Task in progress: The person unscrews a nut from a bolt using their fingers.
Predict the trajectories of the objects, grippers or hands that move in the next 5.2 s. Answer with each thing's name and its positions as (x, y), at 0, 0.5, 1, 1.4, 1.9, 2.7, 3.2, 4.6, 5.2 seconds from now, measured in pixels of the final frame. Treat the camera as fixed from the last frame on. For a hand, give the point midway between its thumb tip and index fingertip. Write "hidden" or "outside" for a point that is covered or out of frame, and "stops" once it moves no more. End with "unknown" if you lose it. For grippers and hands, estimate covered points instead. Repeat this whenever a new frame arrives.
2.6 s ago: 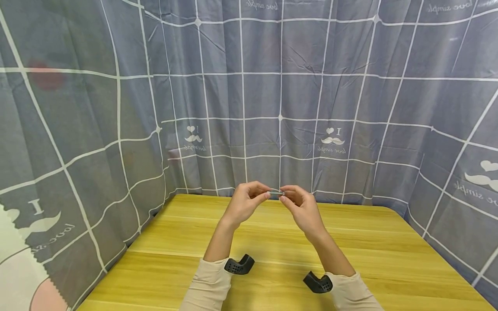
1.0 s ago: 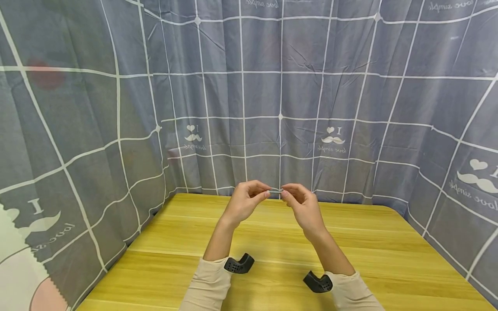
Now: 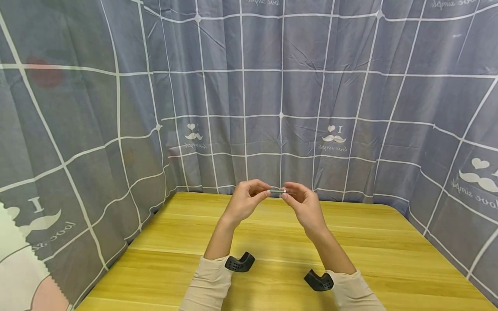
silver metal bolt: (274, 189) (274, 189) (274, 189) (274, 189) (273, 189) (273, 189) (273, 189) (264, 217) (262, 226)
left hand: (269, 192) (268, 191) (269, 192) (268, 192) (267, 191) (267, 191) (267, 192) (257, 217) (255, 226)
right hand: (280, 191) (279, 192) (279, 193) (280, 192) (278, 192) (279, 192) (281, 193) (314, 218) (316, 232)

